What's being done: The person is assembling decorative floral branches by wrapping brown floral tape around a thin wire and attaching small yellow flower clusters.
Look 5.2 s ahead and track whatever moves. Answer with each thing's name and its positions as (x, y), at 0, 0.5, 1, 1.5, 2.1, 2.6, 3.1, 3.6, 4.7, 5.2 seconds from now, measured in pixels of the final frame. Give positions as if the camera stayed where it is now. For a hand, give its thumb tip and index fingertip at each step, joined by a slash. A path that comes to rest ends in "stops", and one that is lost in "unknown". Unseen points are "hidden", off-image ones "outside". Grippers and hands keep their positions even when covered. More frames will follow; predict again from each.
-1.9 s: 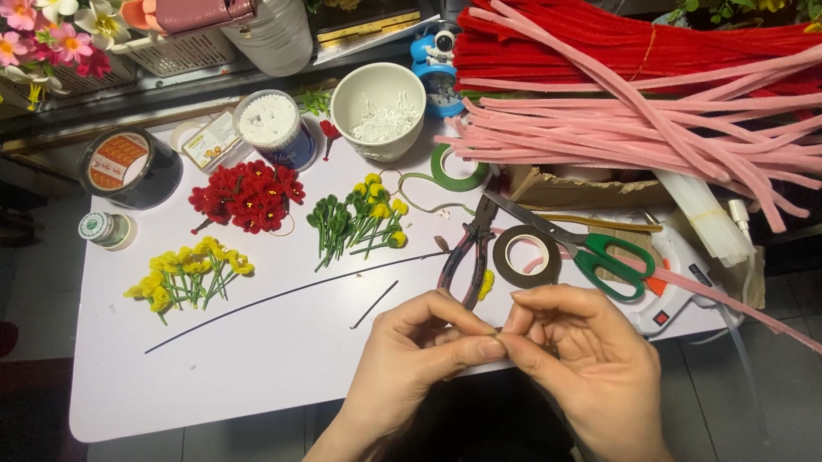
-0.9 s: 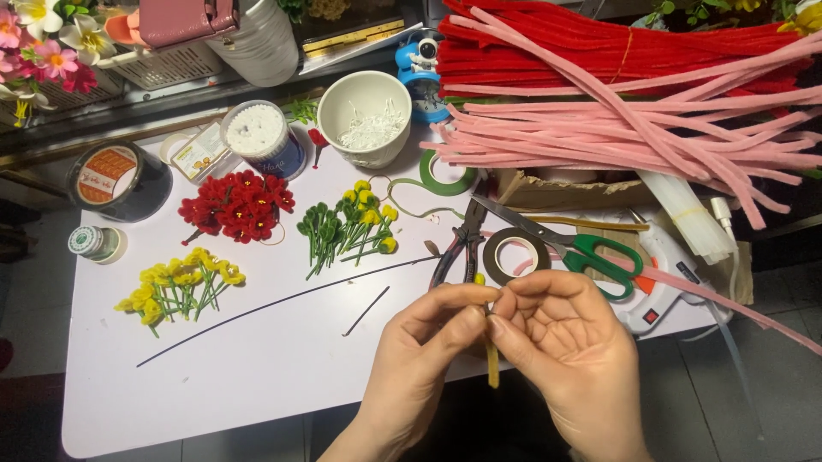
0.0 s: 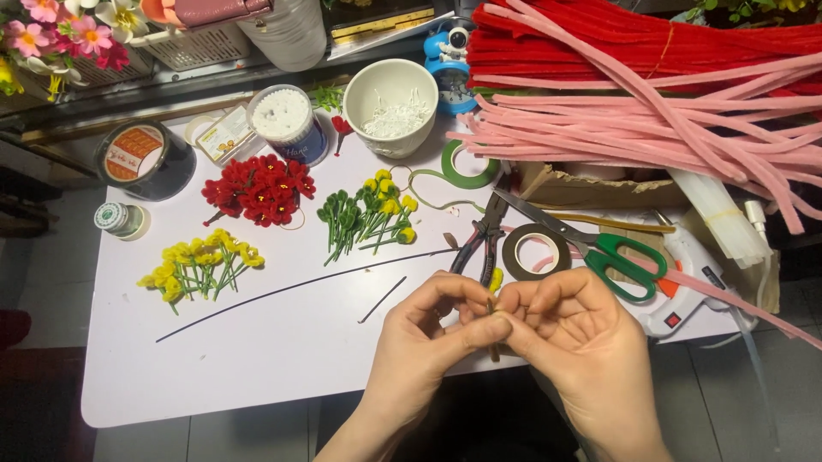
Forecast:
short brown wrapped wire stem: (492, 309) (497, 310) (454, 320) (494, 345) (486, 349) (506, 346) (517, 329) (525, 308) (505, 307) (480, 274)
brown floral tape strip: (495, 349) (493, 347) (494, 338) (516, 365) hidden hidden (514, 358) (514, 353) (506, 350) (481, 344)
left hand: (505, 325)/(487, 305) (491, 310)/(502, 303) (460, 301)/(434, 276) (493, 367)/(457, 323) (505, 360)/(475, 321) (504, 355)/(472, 320) (500, 351)/(466, 319) (497, 349)/(466, 315) (486, 335)/(450, 307) (468, 319)/(462, 295)
right hand: (501, 326)/(540, 314) (504, 325)/(543, 317) (532, 336)/(528, 294) (492, 343)/(508, 347) (501, 331)/(541, 342) (510, 329)/(537, 339) (524, 345)/(488, 299) (504, 319)/(510, 340) (493, 312)/(501, 326) (479, 327)/(473, 304)

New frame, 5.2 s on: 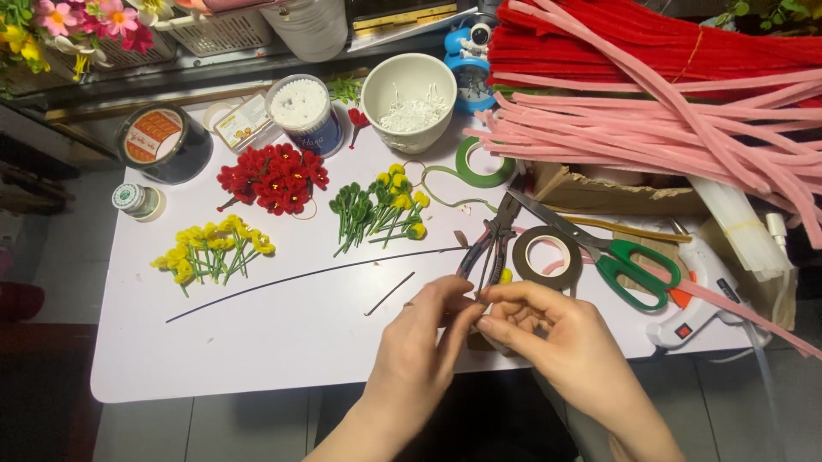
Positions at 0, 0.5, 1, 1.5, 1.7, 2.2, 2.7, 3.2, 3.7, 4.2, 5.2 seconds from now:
long thin dark wire: (311, 272) (311, 272) (311, 272) (311, 272) (311, 272) (311, 272) (311, 272) (307, 274) (298, 273) (376, 296) (388, 284)
short brown wrapped wire stem: (488, 272) (477, 293) (415, 259) (479, 312) (486, 326) (417, 330) (382, 283) (412, 277) stops
brown floral tape strip: (485, 341) (482, 346) (498, 343) (505, 360) (481, 348) (559, 315) (492, 343) (497, 343) (495, 346) (510, 347) (510, 347)
left hand: (474, 316)/(469, 291) (455, 290)/(467, 296) (424, 285)/(400, 250) (484, 360)/(452, 302) (471, 370)/(447, 310) (403, 353)/(386, 323) (360, 308)/(346, 272) (453, 251)/(444, 237) (425, 215)/(421, 216) (376, 294)/(382, 298) (392, 294)/(395, 273)
right hand: (484, 325)/(480, 302) (489, 307)/(475, 298) (538, 264)/(519, 263) (479, 319)/(463, 323) (484, 331)/(515, 342) (455, 359)/(471, 327) (514, 299)/(511, 292) (552, 293)/(552, 283) (537, 300)/(537, 291) (399, 293)/(396, 277) (421, 291)/(420, 298)

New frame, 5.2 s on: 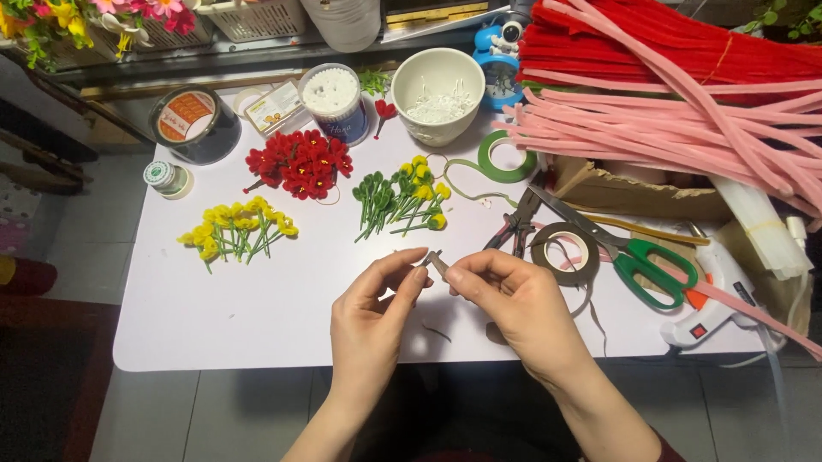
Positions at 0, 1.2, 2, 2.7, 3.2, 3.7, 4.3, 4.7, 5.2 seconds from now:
long thin dark wire: (421, 263) (415, 264) (500, 273) (528, 273) (524, 267) (541, 281) (568, 267) (562, 293) (563, 273)
short brown wrapped wire stem: hidden hidden (559, 270) (576, 251) (552, 256) (557, 263) (594, 249) (588, 277) (586, 250)
left hand: (424, 274)/(426, 255) (412, 273)/(418, 256) (492, 275)/(496, 271) (515, 281)/(517, 286) (514, 277)/(514, 281) (531, 289)/(537, 300) (550, 280)/(558, 278) (548, 300)/(547, 322) (546, 288)/(551, 289)
right hand: (451, 274)/(448, 281) (423, 280)/(428, 269) (526, 272)/(533, 256) (553, 265)/(570, 245) (552, 273)/(555, 270) (546, 290)/(539, 279) (561, 281)/(557, 264) (562, 303)/(555, 291) (555, 289)/(560, 277)

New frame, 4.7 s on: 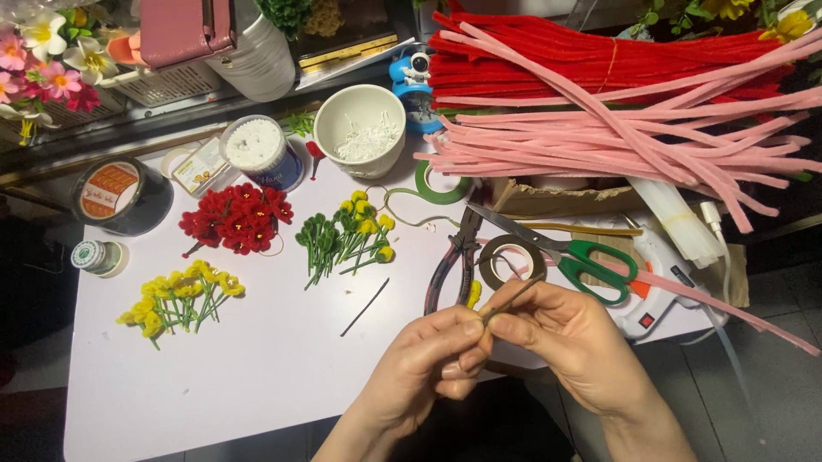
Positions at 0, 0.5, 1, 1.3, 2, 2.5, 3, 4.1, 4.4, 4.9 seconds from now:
long thin dark wire: (482, 323) (472, 308) (479, 304) (474, 310) (480, 332) (484, 317) (465, 304) (344, 290) (373, 300) (406, 311)
short brown wrapped wire stem: (514, 296) (505, 272) (510, 261) (511, 271) (523, 284) (514, 270) (497, 253) (371, 244) (406, 261) (438, 275)
brown floral tape strip: (503, 368) (503, 368) (503, 368) (503, 368) (503, 368) (503, 368) (503, 368) (503, 368) (503, 368) (467, 350)
left hand: (479, 327)/(482, 349) (468, 319)/(476, 318) (483, 314)/(470, 309) (468, 313)/(476, 321) (480, 339)/(477, 351) (478, 319)/(490, 343) (460, 312)/(462, 323) (339, 302)/(350, 298) (368, 314)/(374, 308) (397, 328)/(403, 322)
right hand: (496, 324)/(489, 313) (489, 311)/(492, 297) (497, 298)/(497, 284) (491, 310)/(486, 294) (504, 317)/(493, 301) (496, 307)/(499, 304) (479, 297)/(486, 283) (491, 280)/(481, 265) (485, 311)/(478, 297) (567, 342)/(563, 333)

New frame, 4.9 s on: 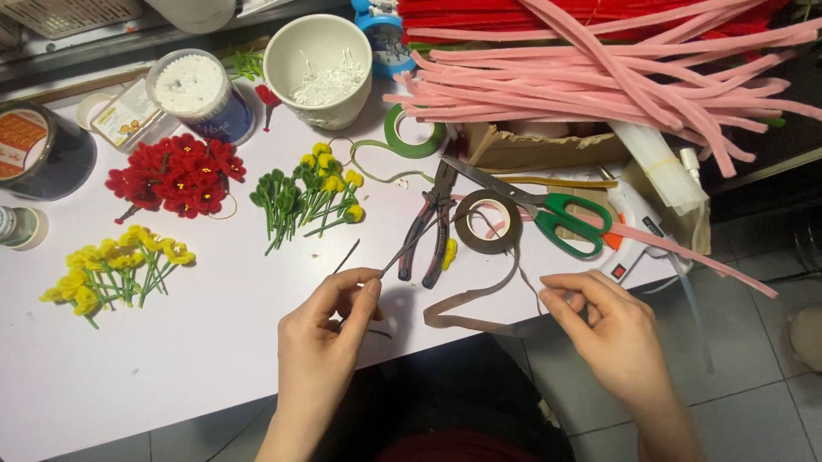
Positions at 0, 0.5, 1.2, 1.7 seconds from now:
long thin dark wire: (383, 273) (390, 286) (400, 294) (398, 298)
short brown wrapped wire stem: (416, 234) (420, 243) (431, 254) (445, 243)
brown floral tape strip: (456, 312) (407, 342) (365, 379) (351, 413)
left hand: (373, 292)/(380, 286) (385, 297)/(390, 293) (397, 303)/(391, 269) (401, 317)/(387, 299)
right hand: (548, 298)/(543, 290) (456, 264)/(458, 257) (431, 287)/(438, 278) (430, 286)/(442, 283)

